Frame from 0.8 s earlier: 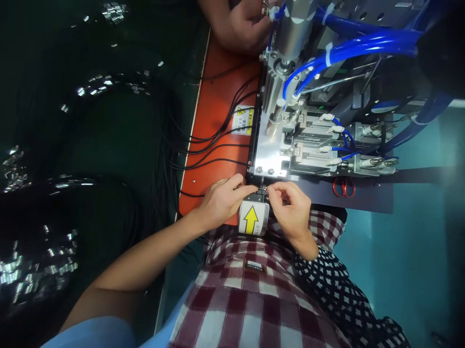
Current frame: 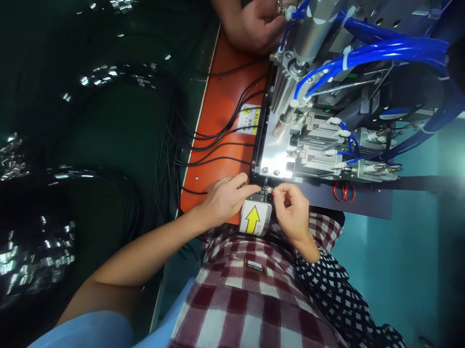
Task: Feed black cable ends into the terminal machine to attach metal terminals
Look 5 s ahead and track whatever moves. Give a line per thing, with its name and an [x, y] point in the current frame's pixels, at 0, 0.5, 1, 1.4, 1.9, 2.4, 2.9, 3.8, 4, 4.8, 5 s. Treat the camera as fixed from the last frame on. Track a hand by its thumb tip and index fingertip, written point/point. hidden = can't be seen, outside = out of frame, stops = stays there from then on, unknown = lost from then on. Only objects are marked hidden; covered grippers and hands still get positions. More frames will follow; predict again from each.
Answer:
left hand: [250, 189]/[259, 187] [250, 189]/[259, 188] [250, 188]/[253, 188] [250, 187]/[250, 193] stops

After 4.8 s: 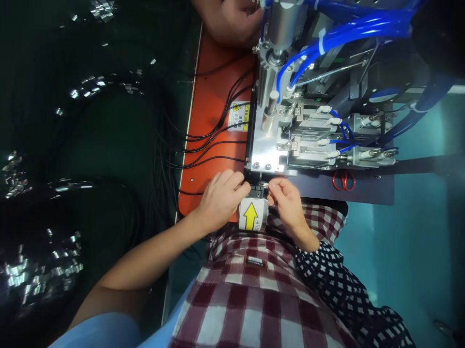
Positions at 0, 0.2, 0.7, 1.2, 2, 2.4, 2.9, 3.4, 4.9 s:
black cable with metal connector: [192, 193] [192, 195] [197, 196] [197, 196] [198, 196] [199, 196] [200, 195] [195, 198] [202, 186]
left hand: [242, 187]/[246, 189] [241, 191]/[246, 190] [254, 196]/[263, 187] [257, 197]/[264, 187] [253, 197]/[263, 186] [252, 197]/[264, 187] [251, 196]/[263, 187] [234, 202]/[245, 186] [251, 282]/[291, 284]
right hand: [270, 182]/[269, 189] [270, 182]/[269, 188] [271, 182]/[270, 188] [270, 182]/[269, 189] [272, 184]/[270, 183] [278, 182]/[276, 187] [270, 181]/[269, 187] [270, 182]/[269, 187] [286, 187]/[274, 195]

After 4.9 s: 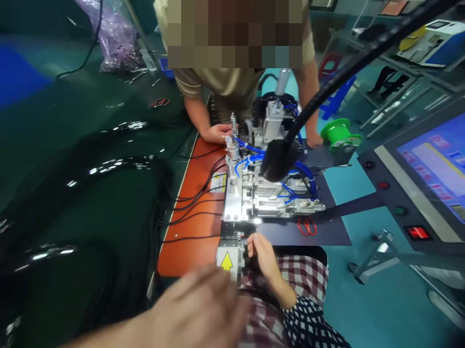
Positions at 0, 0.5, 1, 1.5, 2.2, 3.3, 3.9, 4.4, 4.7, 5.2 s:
black cable with metal connector: hidden hidden [144, 256] [174, 252] [183, 240] [180, 242] [183, 240] stops
right hand: [255, 233]/[248, 243] [261, 239]/[257, 247] [271, 238]/[267, 245] [238, 269]/[236, 270] [237, 257]/[239, 261] [241, 258]/[240, 258] [238, 256]/[241, 264] stops

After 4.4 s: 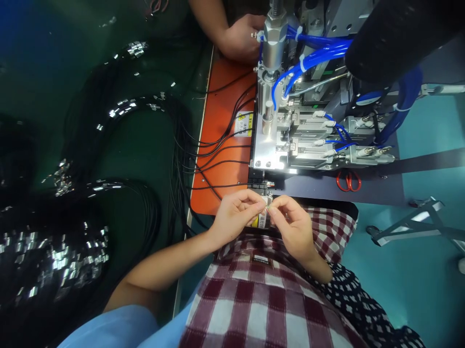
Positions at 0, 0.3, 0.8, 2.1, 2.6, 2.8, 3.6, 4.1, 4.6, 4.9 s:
black cable with metal connector: [209, 185] [209, 184] [210, 184] [211, 187] [207, 195] stops
black cable with metal connector: hidden hidden hidden hidden hidden [188, 217] [200, 204] [206, 197] [205, 194] [201, 192]
left hand: [270, 204]/[263, 208] [271, 205]/[265, 206] [266, 201]/[261, 205] [268, 208]/[264, 209] [220, 244]/[223, 246] [215, 234]/[216, 237] [239, 234]/[245, 235] [269, 219]/[269, 221] [271, 210]/[272, 206] [270, 209]/[264, 209]
right hand: [271, 206]/[271, 214] [269, 205]/[270, 211] [269, 206]/[268, 213] [269, 207]/[268, 213] [288, 202]/[284, 200] [288, 206]/[284, 204] [271, 226]/[265, 222] [275, 216]/[272, 216] [272, 207]/[273, 212] [269, 211]/[272, 219]

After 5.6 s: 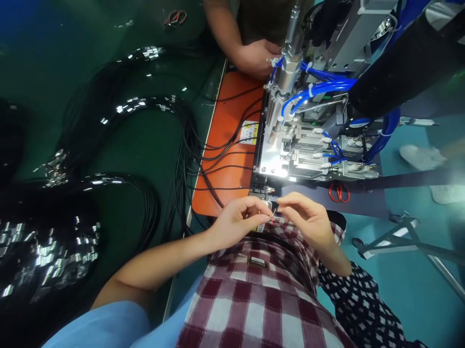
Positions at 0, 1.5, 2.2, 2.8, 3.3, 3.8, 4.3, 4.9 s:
left hand: [272, 217]/[270, 218] [270, 217]/[269, 221] [269, 213]/[269, 213] [272, 208]/[268, 208] [274, 210]/[267, 213] [273, 215]/[267, 216] [272, 225]/[267, 225] [271, 212]/[266, 211]
right hand: [283, 208]/[277, 204] [274, 225]/[277, 216] [275, 214]/[275, 216] [268, 211]/[267, 216] [274, 211]/[272, 214] [275, 212]/[272, 215] [271, 214]/[270, 218] [269, 214]/[270, 215]

